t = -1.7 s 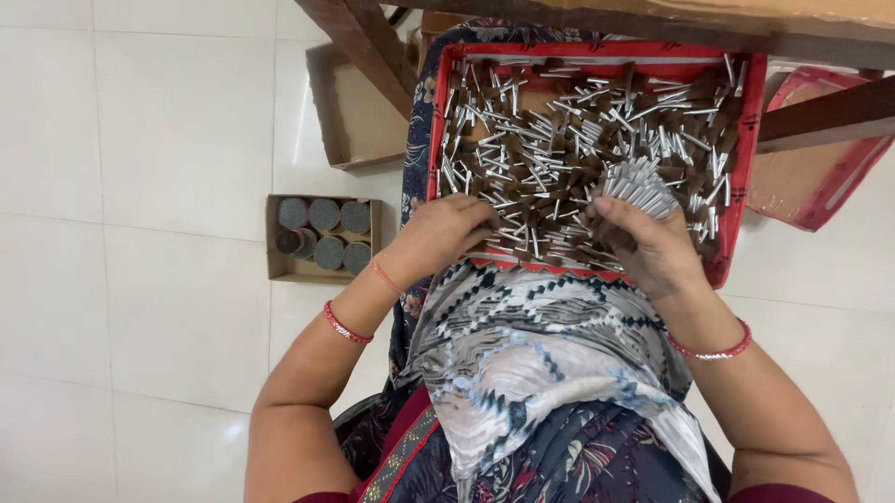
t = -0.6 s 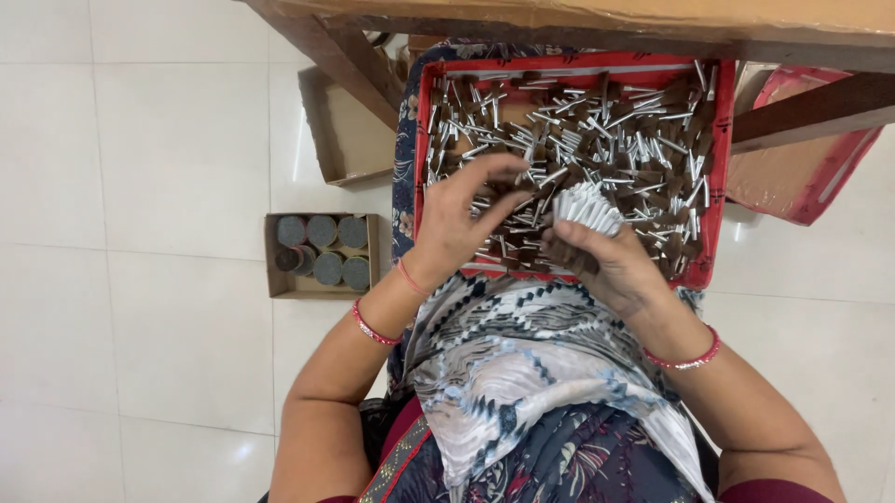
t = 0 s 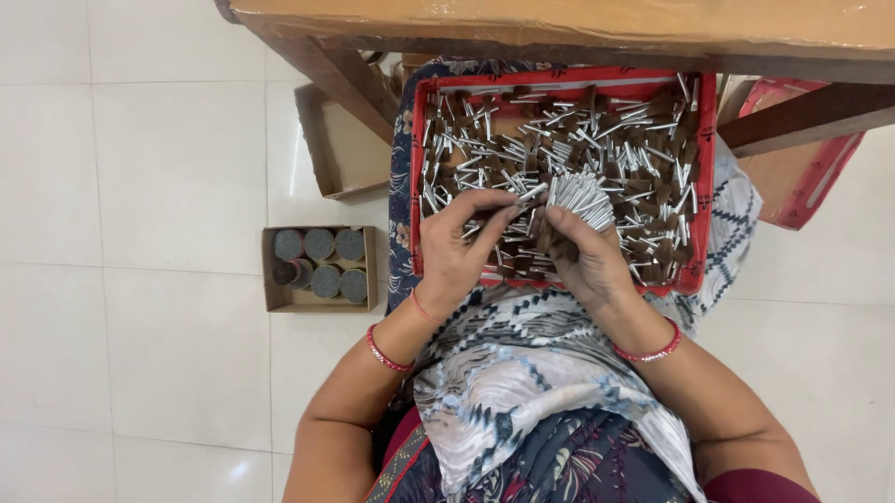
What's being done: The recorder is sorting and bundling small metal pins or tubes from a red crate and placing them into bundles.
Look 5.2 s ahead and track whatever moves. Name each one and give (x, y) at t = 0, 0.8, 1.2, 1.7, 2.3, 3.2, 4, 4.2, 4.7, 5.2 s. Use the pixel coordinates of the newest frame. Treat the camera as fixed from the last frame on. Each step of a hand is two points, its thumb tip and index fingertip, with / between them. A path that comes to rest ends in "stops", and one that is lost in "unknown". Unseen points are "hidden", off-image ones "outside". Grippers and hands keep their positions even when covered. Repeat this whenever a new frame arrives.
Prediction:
large bundle of metal tubes with brown bristles: (578, 205) (565, 224) (549, 249) (734, 175) (693, 185) (628, 187) (603, 189) (595, 192) (593, 184) (630, 170)
left hand: (512, 215)/(513, 196) (559, 270)/(592, 177) (549, 292)/(577, 230) (592, 206)/(618, 189) (593, 202)/(613, 177) (581, 205)/(577, 186) (564, 202)/(575, 186) (577, 242)/(585, 204) (592, 242)/(603, 151) (548, 211)/(549, 196)
right hand: (557, 214)/(553, 199) (538, 239)/(533, 212) (520, 261)/(513, 234) (695, 180)/(702, 164) (667, 193)/(671, 170) (599, 202)/(601, 176) (585, 210)/(577, 191) (577, 214)/(569, 198) (576, 196)/(565, 190) (603, 178)/(599, 161)

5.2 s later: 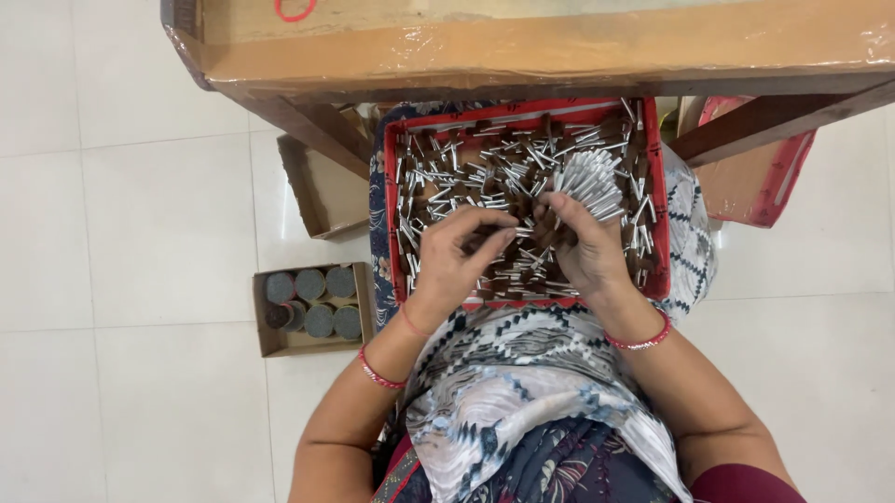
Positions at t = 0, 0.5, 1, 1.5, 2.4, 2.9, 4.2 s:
large bundle of metal tubes with brown bristles: (585, 190) (553, 210) (555, 230) (534, 253) (553, 251) (605, 224) (570, 206)
left hand: (509, 234)/(509, 220) (538, 261)/(539, 176) (532, 276)/(571, 201) (526, 305)/(561, 248) (511, 248)/(528, 209) (514, 214)/(522, 202) (536, 253)/(536, 236)
right hand: (560, 199)/(557, 184) (529, 231)/(527, 202) (513, 249)/(513, 199) (506, 281)/(500, 244) (539, 276)/(530, 250) (585, 233)/(578, 224) (551, 211)/(539, 201)

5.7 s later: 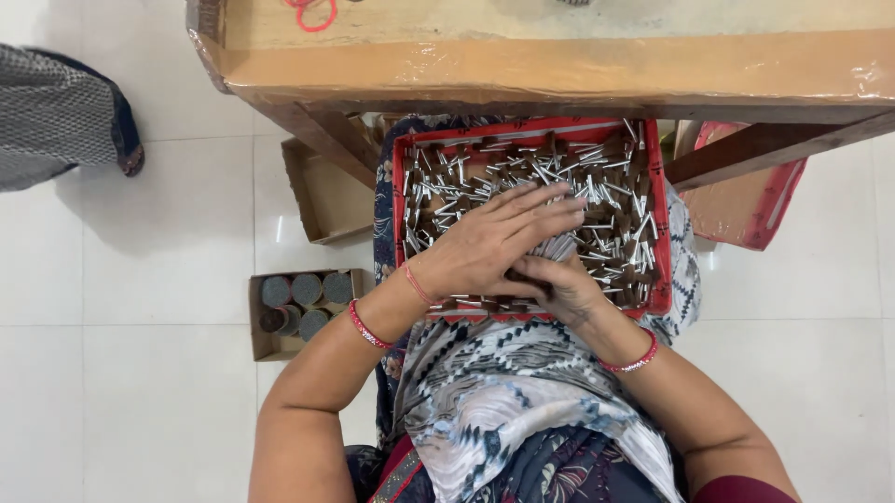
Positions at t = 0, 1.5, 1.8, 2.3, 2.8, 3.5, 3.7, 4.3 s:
large bundle of metal tubes with brown bristles: (554, 249) (564, 225) (590, 182) (592, 183) (550, 218) (545, 218) (547, 218) (556, 243)
dark rubber band: hidden outside outside (475, 195) hidden hidden hidden hidden
left hand: (543, 295)/(579, 214) (417, 30)/outside outside (467, 200)/(475, 190) (517, 281)/(489, 185) (510, 247)/(516, 180) (512, 267)/(527, 170) (540, 290)/(589, 224)
right hand: (523, 258)/(521, 219) (542, 254)/(539, 224) (553, 214)/(556, 183) (557, 222)/(560, 157) (522, 240)/(543, 191) (519, 247)/(547, 197) (520, 255)/(531, 207) (519, 263)/(518, 214)

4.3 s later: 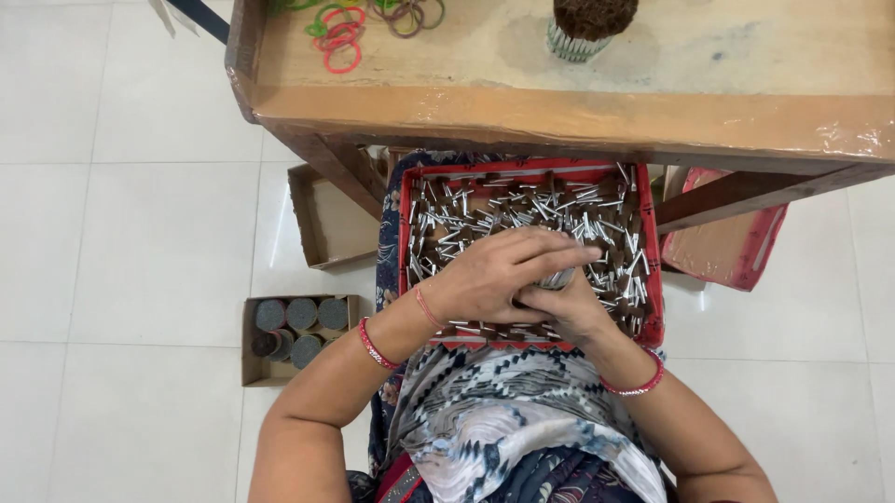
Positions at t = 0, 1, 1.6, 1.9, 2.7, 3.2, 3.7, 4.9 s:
large bundle of metal tubes with brown bristles: (555, 275) (538, 43) (561, 36) (573, 32) (594, 27) (584, 12) (594, 34) outside
left hand: (543, 318)/(591, 255) (539, 96)/(511, 3) (630, 22)/(606, 9) (593, 71)/outside (616, 81)/outside (616, 41)/outside outside (580, 71)/outside
right hand: (521, 292)/(520, 247) (527, 60)/(595, 40) outside outside (687, 5)/outside (611, 74)/(624, 29) (668, 54)/(660, 23) (609, 80)/(632, 10)

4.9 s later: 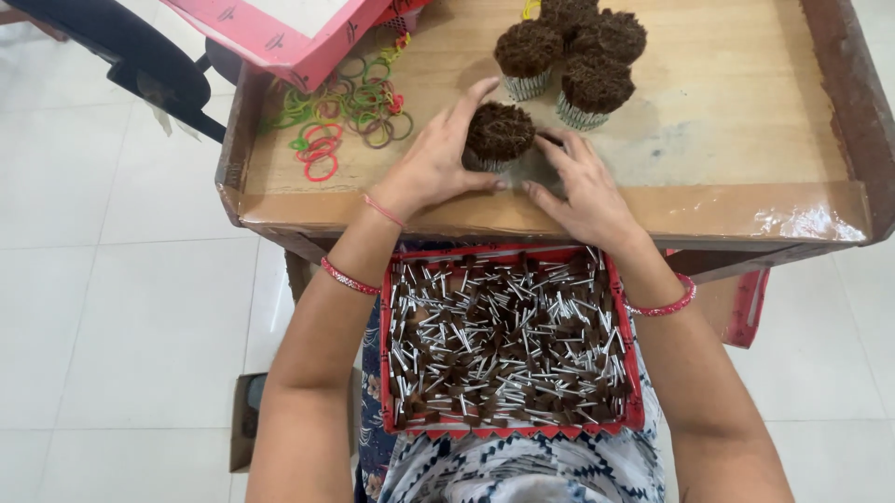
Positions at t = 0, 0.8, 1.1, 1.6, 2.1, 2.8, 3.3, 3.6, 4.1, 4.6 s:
large bundle of metal tubes with brown bristles: (498, 137) (515, 166) hidden hidden hidden hidden hidden hidden hidden hidden
small bunch of metal tubes with brown bristles: hidden hidden hidden (508, 351) (506, 368) (497, 351) (487, 357) (494, 359) (493, 376) (479, 367)
right hand: (528, 190)/(535, 143) (571, 190)/(571, 181) (506, 352)/(499, 343) (511, 346)/(495, 346) (506, 356)/(484, 362) (500, 347)/(486, 342) (485, 362)/(474, 365) (501, 353)/(484, 357) (488, 379)/(478, 388) (487, 358)/(470, 373)

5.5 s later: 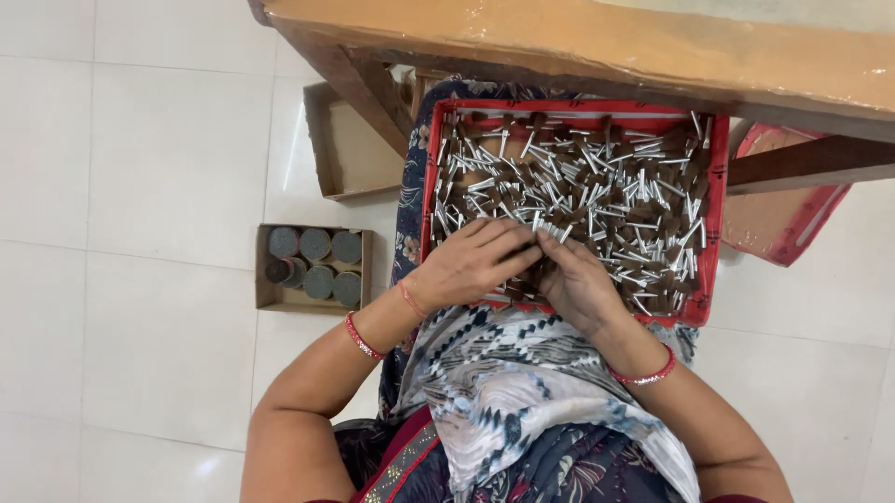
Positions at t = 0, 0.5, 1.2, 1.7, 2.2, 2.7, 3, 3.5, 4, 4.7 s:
small bunch of metal tubes with brown bristles: (548, 233) (555, 244) (553, 235) (560, 244) (547, 252) (566, 246) (564, 232) (578, 240) (561, 234) (565, 245)
left hand: (511, 267)/(534, 248) (524, 254)/(536, 202) (522, 255)/(533, 236) (502, 201)/(509, 183) (538, 289)/(553, 231) (495, 204)/(505, 190) (530, 242)/(528, 229) (513, 220)/(511, 207) (530, 243)/(528, 229) (490, 252)/(497, 211)
right hand: (552, 233)/(532, 233) (548, 242)/(537, 253) (549, 241)/(534, 238) (556, 236)/(532, 235) (540, 253)/(527, 249) (556, 244)/(544, 251) (553, 233)/(539, 227) (563, 237)/(550, 237) (562, 228)/(538, 231) (544, 242)/(546, 263)

